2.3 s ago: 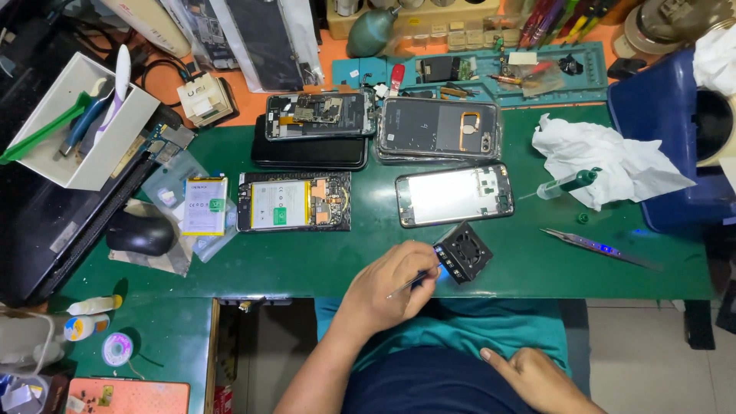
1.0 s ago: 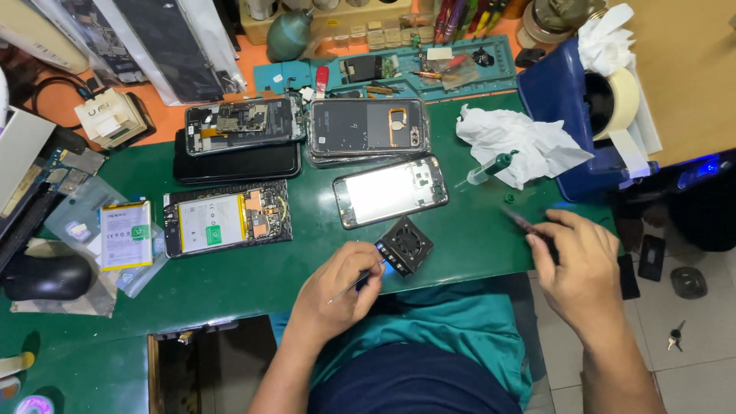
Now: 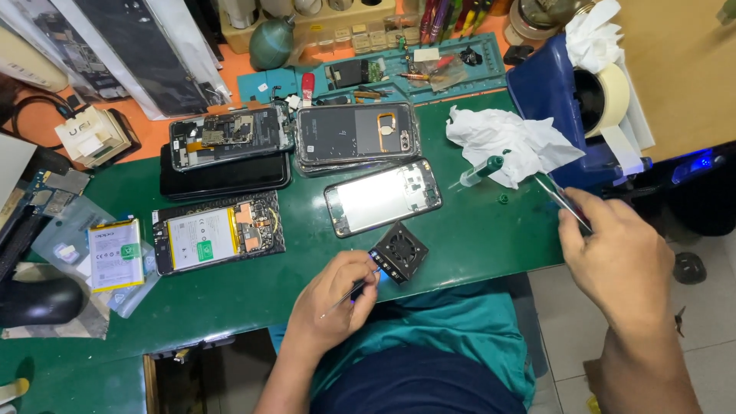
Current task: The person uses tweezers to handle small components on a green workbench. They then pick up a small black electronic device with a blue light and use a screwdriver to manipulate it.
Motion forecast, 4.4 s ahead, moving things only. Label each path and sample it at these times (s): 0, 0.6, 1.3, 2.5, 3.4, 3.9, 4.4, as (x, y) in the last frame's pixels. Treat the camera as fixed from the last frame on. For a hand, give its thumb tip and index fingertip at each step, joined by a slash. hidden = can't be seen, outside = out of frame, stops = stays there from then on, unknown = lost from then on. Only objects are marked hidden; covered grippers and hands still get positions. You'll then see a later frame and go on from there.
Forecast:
metal tweezers: (572, 208) (559, 214) (547, 220) stops
right hand: (567, 217)/(569, 192) (541, 207)/(530, 172) (543, 234)/(553, 214) (391, 273)/(406, 239) stops

